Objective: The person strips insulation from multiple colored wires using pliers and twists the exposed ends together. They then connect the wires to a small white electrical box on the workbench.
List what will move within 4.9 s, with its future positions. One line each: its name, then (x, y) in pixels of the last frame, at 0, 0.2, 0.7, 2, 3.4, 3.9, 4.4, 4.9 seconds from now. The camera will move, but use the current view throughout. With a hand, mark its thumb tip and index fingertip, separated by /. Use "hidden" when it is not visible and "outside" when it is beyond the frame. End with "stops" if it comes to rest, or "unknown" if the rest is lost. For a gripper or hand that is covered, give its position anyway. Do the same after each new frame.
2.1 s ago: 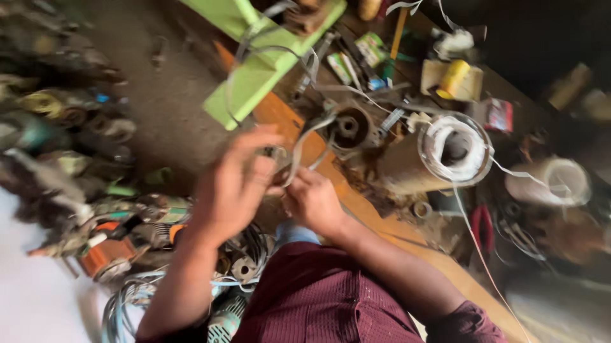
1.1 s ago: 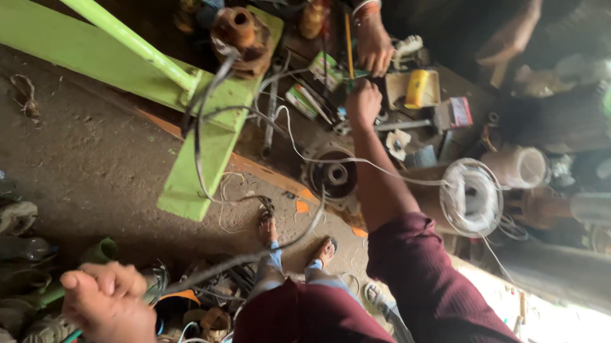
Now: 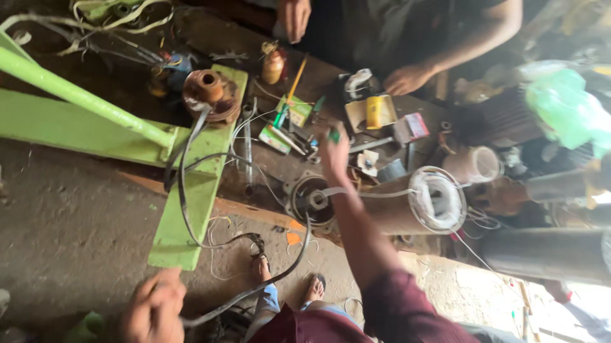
black three-core cable with colored wires: (258, 288) (283, 288) (330, 335) (394, 315) (360, 296) (362, 315) (360, 333) (342, 327)
green-handled knife: (334, 136) (359, 176) (453, 325) (465, 274) (467, 298) (463, 297) (467, 321) (467, 304)
left hand: (155, 276)/(158, 255) (225, 239)/(247, 223) (405, 282)/(409, 276) (454, 283)/(442, 269) (445, 286)/(443, 241) (453, 291)/(452, 258) (472, 308)/(460, 264) (467, 312)/(452, 256)
right hand: (325, 129)/(324, 123) (320, 212)/(319, 195) (449, 315)/(456, 281) (455, 286)/(446, 260) (462, 309)/(478, 295) (458, 316)/(473, 301) (458, 313)/(472, 294) (457, 293)/(467, 275)

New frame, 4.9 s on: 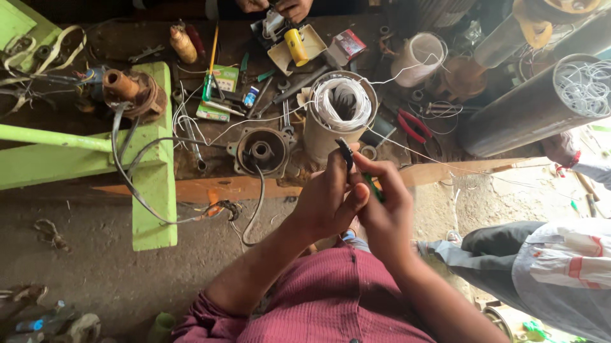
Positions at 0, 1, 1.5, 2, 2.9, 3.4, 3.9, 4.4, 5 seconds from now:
black three-core cable with colored wires: (247, 236) (228, 229) (230, 240) (249, 162) (246, 224) (251, 225) (251, 224) (241, 220) (284, 163)
green-handled knife: (370, 183) (373, 186) (366, 184) (412, 198) hidden hidden hidden hidden hidden
red-handled pliers: (416, 129) (416, 129) (416, 129) (416, 129) (401, 115) (420, 169) (386, 183) (367, 186) (325, 192)
left hand: (365, 189)/(351, 145) (371, 187)/(354, 180) (358, 188)/(347, 167) (230, 149)/(257, 156) (328, 159)/(336, 153) (304, 137)/(325, 163) (318, 146)/(335, 161) (315, 171)/(314, 172) (286, 165)/(296, 142)
right hand: (361, 177)/(361, 155) (376, 206)/(381, 186) (368, 192)/(369, 183) (401, 207)/(405, 206) (400, 120)/(408, 120) (434, 174)/(424, 183) (404, 191)/(399, 197) (381, 209)/(369, 209) (352, 223)/(352, 209)

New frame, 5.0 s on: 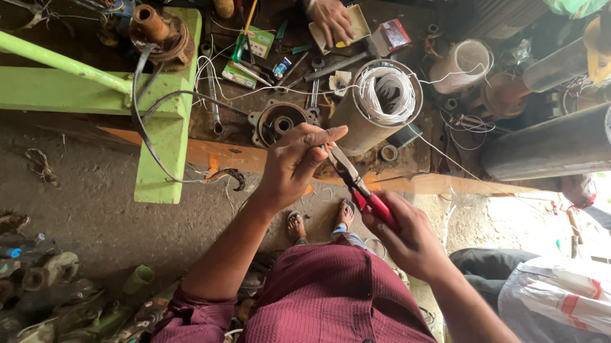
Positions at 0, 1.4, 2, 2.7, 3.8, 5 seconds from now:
black three-core cable with colored wires: (323, 148) (270, 140) (268, 157) (270, 159) (245, 197) (234, 185)
red-handled pliers: (359, 187) (290, 176) (307, 175) (314, 173) (243, 258) (251, 198)
left hand: (326, 150)/(339, 129) (276, 87)/(274, 99) (266, 67)/(280, 108) (275, 62)/(284, 104) (125, 54)/(158, 84) (131, 38)/(158, 58)
right hand: (370, 222)/(372, 208) (284, 185)/(287, 186) (305, 180)/(293, 165) (305, 174)/(297, 162) (257, 248)/(251, 221) (245, 215)/(245, 198)

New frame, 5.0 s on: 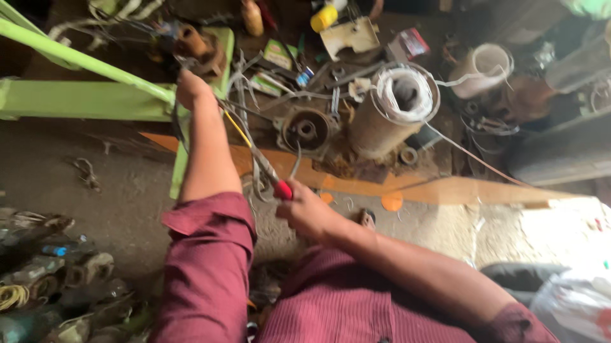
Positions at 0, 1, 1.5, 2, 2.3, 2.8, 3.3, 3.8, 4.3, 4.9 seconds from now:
black three-core cable with colored wires: (260, 186) (306, 148) (286, 194) (300, 205) (308, 204) (336, 139) (352, 147) (355, 133) (329, 153) (346, 164)
red-handled pliers: (277, 183) (401, 192) (452, 166) (477, 166) (478, 177) (450, 182) (431, 172) (388, 145) (400, 159) (415, 93)
left hand: (176, 54)/(196, 71) (272, 59)/(290, 48) (382, 129)/(380, 114) (403, 149)/(392, 134) (425, 159)/(406, 147) (231, 58)/(256, 64) (361, 78)/(369, 110) (357, 131)/(361, 140) (333, 121)/(337, 121) (357, 84)/(362, 64)
right hand: (270, 209)/(269, 194) (402, 226)/(384, 199) (433, 186)/(435, 148) (455, 178)/(473, 141) (448, 185)/(450, 165) (429, 182)/(429, 167) (420, 189)/(416, 160) (384, 164)/(384, 135) (367, 168)/(384, 144) (411, 99)/(388, 110)

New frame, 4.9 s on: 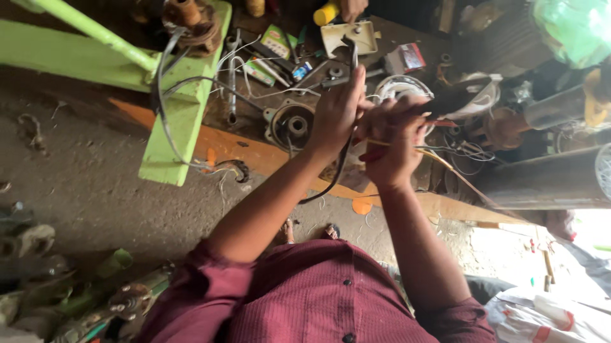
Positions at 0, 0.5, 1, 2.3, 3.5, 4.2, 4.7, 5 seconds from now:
black three-core cable with colored wires: (339, 170) (333, 185) (326, 175) (283, 178) (302, 203) (261, 194) (293, 173) (293, 176)
red-handled pliers: (430, 112) (378, 114) (383, 134) (433, 157) stops
black-handled snips: hidden hidden hidden hidden (379, 206) (354, 189) (324, 185) (328, 187)
left hand: (364, 90)/(369, 70) (307, 66)/(315, 86) (314, 95)/(340, 124) (281, 174)/(294, 192) (366, 181)/(358, 173) (327, 174)/(320, 186) (298, 159)/(312, 181) (297, 160)/(308, 184)
right hand: (416, 115)/(390, 122) (369, 101)/(357, 128) (389, 137)/(367, 139) (444, 172)/(461, 169) (373, 210)/(376, 199) (359, 192)/(362, 184) (327, 189)/(326, 160) (325, 188)/(329, 172)

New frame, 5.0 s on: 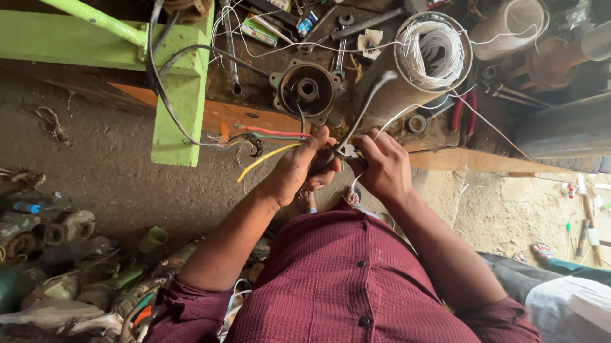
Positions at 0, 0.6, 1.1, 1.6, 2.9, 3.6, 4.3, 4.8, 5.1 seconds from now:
black three-core cable with colored wires: (313, 148) (246, 173) (291, 158) (315, 167) (324, 196) (282, 184) (253, 174) stops
red-handled pliers: (465, 107) (465, 107) (468, 103) (484, 112) (434, 152) (407, 152) (387, 158) stops
black-handled snips: (352, 155) (439, 168) hidden hidden hidden hidden hidden hidden hidden
left hand: (316, 129)/(331, 155) (140, 132)/(160, 112) (253, 138)/(256, 130) (302, 132)/(305, 120) (417, 155)/(416, 140) (401, 143)/(395, 136) (374, 143)/(372, 142) (388, 160)/(372, 135) (379, 157)/(380, 140)
right hand: (349, 156)/(353, 138) (431, 174)/(435, 178) (453, 105)/(472, 83) (469, 124)/(473, 120) (433, 173)/(436, 156) (401, 166)/(404, 148) (381, 172)/(386, 139) (377, 172)/(385, 140) (376, 179)/(379, 146)

